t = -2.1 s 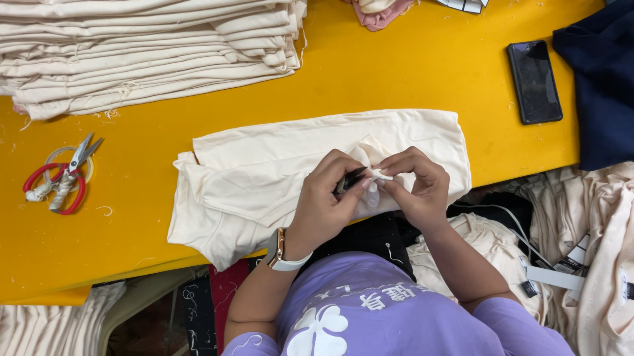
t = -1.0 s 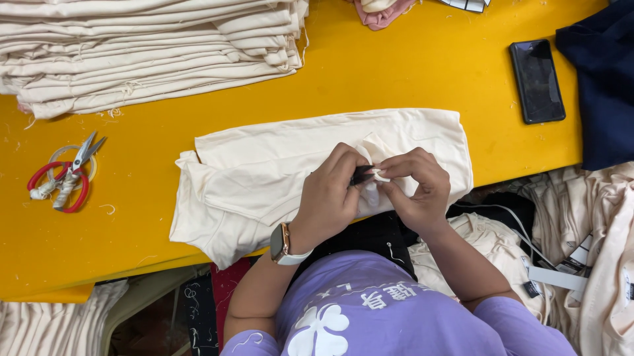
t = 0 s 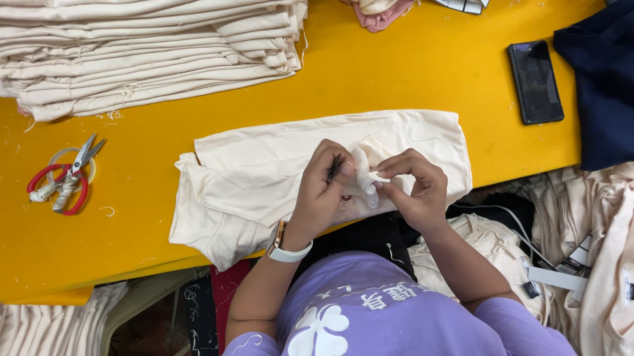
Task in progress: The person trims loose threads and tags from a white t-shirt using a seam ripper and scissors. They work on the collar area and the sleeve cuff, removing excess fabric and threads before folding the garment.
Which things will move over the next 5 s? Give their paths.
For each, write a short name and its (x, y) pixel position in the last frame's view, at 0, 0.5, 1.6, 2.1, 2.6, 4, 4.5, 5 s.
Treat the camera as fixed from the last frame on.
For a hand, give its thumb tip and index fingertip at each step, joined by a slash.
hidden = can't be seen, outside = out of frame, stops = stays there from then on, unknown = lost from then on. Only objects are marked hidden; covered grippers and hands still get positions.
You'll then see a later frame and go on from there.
black thread snips: (335, 168) (348, 177) (345, 174) (334, 172) (347, 176) (359, 181) (359, 181) (367, 192)
left hand: (349, 160)/(352, 167) (375, 173)/(364, 167) (366, 172)/(359, 172) (353, 169)/(350, 169) (357, 180)/(347, 166) (368, 183)/(361, 172) (377, 176)/(376, 171) (376, 171)/(376, 175)

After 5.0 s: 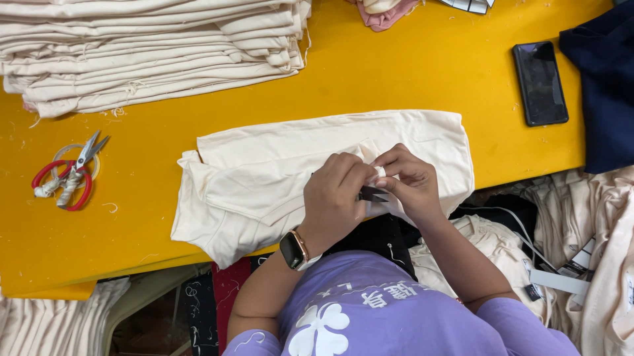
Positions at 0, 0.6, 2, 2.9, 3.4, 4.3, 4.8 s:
cream FUBU t-shirt: (315, 173) (315, 169) (326, 183) stops
black thread snips: (367, 193) (360, 179) (291, 188) (227, 189) (227, 199) (227, 193) (208, 181)
left hand: (376, 172)/(376, 176) (368, 183)/(358, 175) (310, 197)/(285, 185) (248, 190)/(246, 169) (241, 193)/(239, 184) (249, 193)/(236, 185) (226, 185)/(217, 168)
right hand: (373, 182)/(375, 181) (376, 182)/(375, 178) (390, 145)/(396, 140) (426, 142)/(419, 131) (444, 133)/(433, 143) (400, 180)/(405, 156) (400, 182)/(398, 160)

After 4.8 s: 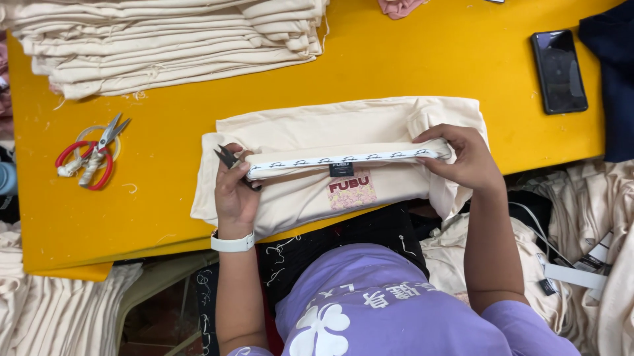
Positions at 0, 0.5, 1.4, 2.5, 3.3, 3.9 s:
black thread snips: (230, 159) (342, 177) (365, 166) (383, 157) (372, 173) (375, 176)
left hand: (248, 163)/(238, 147) (340, 175)/(347, 159) (363, 174)/(362, 162) (382, 163)/(379, 158) (375, 176)/(378, 165) (371, 179)/(384, 164)
right hand: (419, 163)/(418, 140) (391, 163)/(390, 159) (390, 171)/(389, 164) (390, 152)/(394, 154) (383, 176)/(391, 173) (382, 182)/(388, 182)

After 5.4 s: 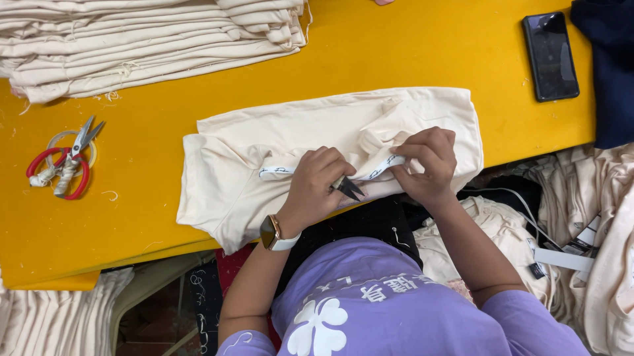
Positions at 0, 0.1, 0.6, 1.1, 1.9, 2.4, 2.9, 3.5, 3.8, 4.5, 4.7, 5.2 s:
cream FUBU t-shirt: (330, 155) (329, 156) (330, 155) (330, 159) (329, 158) (330, 160) (335, 176) (327, 172) (330, 172) (327, 178) (333, 174) (330, 172)
black thread snips: (347, 187) (345, 190) (349, 184) (368, 177) (362, 176) (355, 167) (375, 206) (297, 132) (311, 135) (264, 179) (268, 177) (320, 250)
left hand: (354, 181)/(352, 175) (345, 177)/(349, 176) (361, 184)/(357, 171) (369, 176)/(373, 171) (371, 180)/(365, 166) (366, 168)/(357, 155) (370, 174)/(370, 173) (292, 121)/(297, 116) (301, 116)/(310, 115) (283, 171)/(267, 160) (283, 175)/(270, 168) (322, 224)/(321, 220)
right hand: (387, 153)/(396, 152) (389, 150)/(395, 149) (398, 152)/(402, 173) (393, 156)/(395, 176) (388, 155)/(400, 176) (390, 155)/(401, 174) (390, 173)/(401, 157) (379, 172)/(360, 167) (387, 174)/(360, 167) (345, 198)/(342, 198) (309, 185)/(303, 189) (301, 184)/(292, 171)

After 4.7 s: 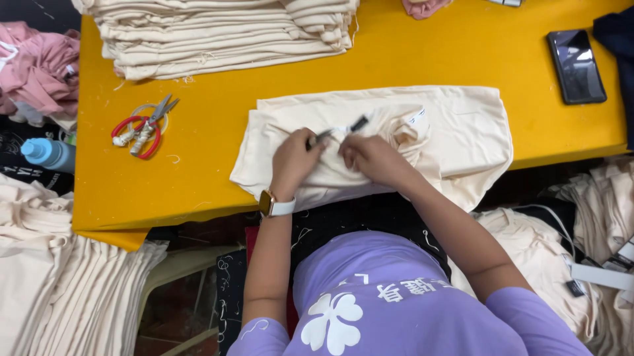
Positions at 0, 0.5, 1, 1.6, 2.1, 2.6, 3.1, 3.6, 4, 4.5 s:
cream FUBU t-shirt: (371, 146) (369, 144) (372, 146) (376, 147) (378, 149) (387, 152) (427, 151) (394, 118) (376, 130) (384, 123)
black thread snips: (317, 139) (362, 192) (348, 170) (292, 163) (267, 154) (319, 178) (292, 181) (283, 21) (222, 103) (220, 108)
left hand: (326, 147)/(315, 142) (361, 184)/(362, 175) (372, 178)/(336, 160) (300, 155)/(299, 151) (282, 148)/(283, 146) (343, 187)/(333, 178) (291, 159)/(274, 130) (267, 42)/(272, 27) (222, 112)/(203, 107) (469, 105)/(437, 61)
right hand: (351, 153)/(344, 157) (339, 162)/(332, 150) (341, 155)/(331, 145) (332, 146)/(318, 143) (361, 181)/(349, 177) (381, 113)/(360, 132) (548, 163)/(538, 158) (554, 57)/(562, 47) (522, 53)/(507, 78) (543, 53)/(544, 51)

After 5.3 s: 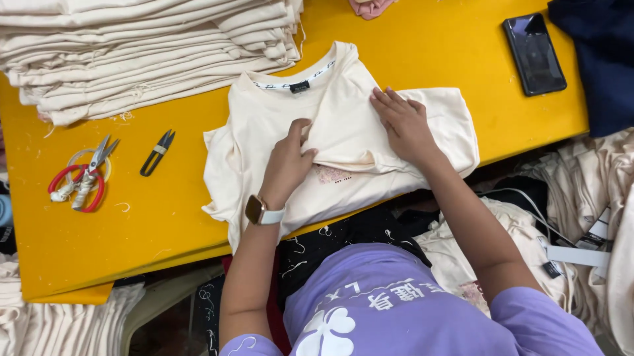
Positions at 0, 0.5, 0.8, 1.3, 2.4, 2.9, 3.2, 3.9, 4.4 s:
cream FUBU t-shirt: (327, 148) (323, 151) (325, 151) (324, 152) (320, 155) (318, 157) (320, 163) (317, 164) (320, 160)
left hand: (313, 152)/(309, 121) (380, 185)/(370, 171) (361, 174)/(362, 164) (372, 168)/(370, 162) (292, 168)/(291, 138) (294, 177)/(283, 146) (312, 193)/(330, 172) (329, 197)/(315, 184) (178, 156)/(175, 142)
right hand: (384, 118)/(369, 98) (381, 152)/(371, 145) (374, 180)/(384, 172) (386, 178)/(400, 178) (450, 144)/(424, 126) (450, 145)/(416, 131) (456, 140)/(435, 151) (471, 152)/(447, 184) (434, 151)/(430, 110)

